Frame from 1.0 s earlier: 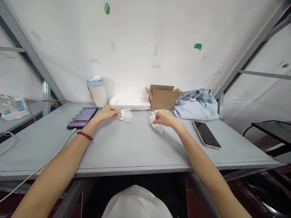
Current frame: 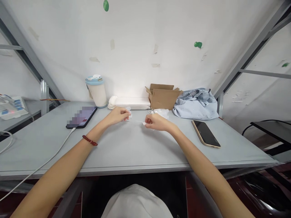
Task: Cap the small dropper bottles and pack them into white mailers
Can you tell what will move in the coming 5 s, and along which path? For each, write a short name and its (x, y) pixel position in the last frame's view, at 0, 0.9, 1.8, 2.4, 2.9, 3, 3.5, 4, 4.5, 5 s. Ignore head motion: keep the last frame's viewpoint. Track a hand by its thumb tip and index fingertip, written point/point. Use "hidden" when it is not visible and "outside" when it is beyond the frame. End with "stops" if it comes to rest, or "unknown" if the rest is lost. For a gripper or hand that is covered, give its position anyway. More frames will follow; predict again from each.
small translucent dropper bottle: (147, 125) (145, 120) (140, 121) (140, 121) (140, 122) (140, 123) (140, 122) (141, 121) (139, 115) (139, 117)
left hand: (132, 114)/(130, 118) (137, 120)/(135, 121) (138, 121)/(137, 124) (138, 122)/(137, 125) (138, 123)/(137, 126) (138, 124)/(137, 127) (139, 122)/(138, 125) (140, 124)/(138, 125) (136, 115)/(133, 119) (137, 118)/(134, 122)
right hand: (147, 126)/(147, 125) (146, 120)/(145, 121) (143, 119)/(143, 121) (143, 119)/(142, 121) (143, 121)/(141, 123) (143, 121)/(140, 124) (141, 119)/(140, 122) (142, 116)/(142, 122) (141, 115)/(143, 118) (142, 115)/(144, 120)

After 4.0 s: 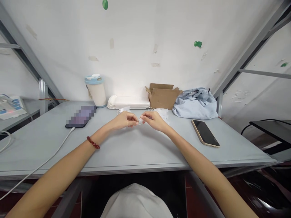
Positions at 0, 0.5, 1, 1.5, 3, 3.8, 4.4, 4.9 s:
small translucent dropper bottle: (140, 121) (139, 115) (139, 117) (138, 115) (126, 118) (125, 121) hidden hidden
small translucent dropper bottle: hidden hidden hidden hidden hidden (148, 120) (143, 113) (142, 111)
left hand: (140, 123)/(138, 125) (136, 115)/(133, 119) (137, 118)/(134, 121) (134, 115)/(133, 119) (120, 117)/(118, 120) (121, 117)/(115, 121) (133, 117)/(134, 115) (135, 119)/(134, 121)
right hand: (141, 116)/(141, 122) (141, 115)/(143, 118) (142, 115)/(143, 120) (141, 114)/(142, 119) (146, 118)/(147, 116) (146, 122)/(145, 120) (146, 109)/(146, 110) (146, 109)/(146, 110)

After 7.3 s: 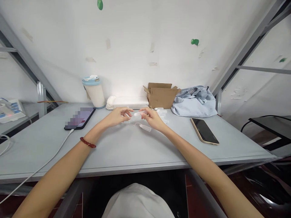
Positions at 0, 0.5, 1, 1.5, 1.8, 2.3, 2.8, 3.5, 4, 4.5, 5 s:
small translucent dropper bottle: (138, 114) (137, 115) (137, 115) (136, 113) (136, 116) (133, 116) (125, 124) stops
small translucent dropper bottle: (145, 128) (145, 128) (145, 128) (145, 128) (145, 128) (145, 128) (140, 125) (140, 123) (138, 120) stops
left hand: (132, 118)/(134, 113) (134, 115)/(132, 119) (134, 116)/(132, 120) (131, 111)/(128, 117) (133, 116)/(130, 121) (130, 117)/(127, 121) (118, 123)/(114, 125) (126, 117)/(123, 120) (135, 122)/(133, 125) stops
right hand: (142, 113)/(139, 112) (142, 114)/(138, 113) (141, 115)/(138, 114) (140, 113)/(137, 111) (140, 116)/(137, 114) (137, 119)/(135, 116) (138, 127)/(137, 119) (141, 122)/(140, 121) (140, 120)/(139, 118) (138, 123)/(137, 118) (139, 123)/(137, 118)

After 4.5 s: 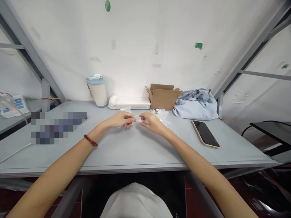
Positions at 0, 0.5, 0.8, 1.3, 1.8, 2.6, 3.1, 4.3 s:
right hand: (140, 123)/(139, 118) (140, 123)/(139, 118) (141, 124)/(139, 119) (141, 124)/(138, 119) (141, 124)/(138, 119) (139, 125)/(137, 118) (141, 116)/(140, 115) (141, 118)/(139, 115)

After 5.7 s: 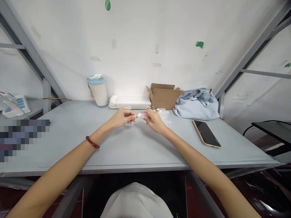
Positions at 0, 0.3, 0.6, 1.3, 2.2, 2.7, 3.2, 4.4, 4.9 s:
small translucent dropper bottle: (141, 115) (141, 116) (140, 115) (127, 108) (127, 108) (128, 107) hidden hidden hidden
small translucent dropper bottle: hidden hidden hidden (150, 116) (150, 117) (149, 118) (148, 115) (144, 112) (144, 121)
left hand: (139, 117)/(135, 122) (136, 120)/(135, 122) (135, 118)/(134, 120) (121, 108)/(120, 111) (119, 107)/(120, 104) (126, 109)/(128, 107) (131, 112)/(132, 111) (135, 112)/(135, 116) (139, 116)/(137, 120)
right hand: (142, 116)/(141, 115) (141, 118)/(139, 115) (141, 117)/(139, 114) (149, 116)/(147, 112) (150, 120)/(150, 116) (150, 118)/(151, 117) (147, 117)/(147, 116) (143, 114)/(142, 113) (144, 111)/(143, 115)

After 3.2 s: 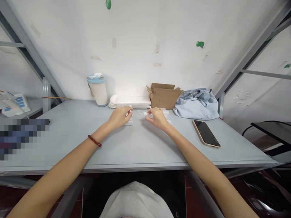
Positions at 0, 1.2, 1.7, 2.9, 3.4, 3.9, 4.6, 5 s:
small translucent dropper bottle: (148, 114) (144, 112) (144, 120) (142, 119) stops
left hand: (131, 112)/(132, 110) (136, 112)/(135, 115) (139, 115)/(137, 120) (139, 116)/(138, 120) (139, 119)/(138, 123) (139, 122)/(139, 127) (141, 122)/(140, 126) (140, 119)/(140, 119)
right hand: (147, 116)/(147, 116) (143, 114)/(142, 112) (144, 111)/(143, 115) (144, 112)/(145, 117) (144, 114)/(146, 120) (143, 117)/(145, 122) (143, 116)/(145, 121) (144, 112)/(145, 117)

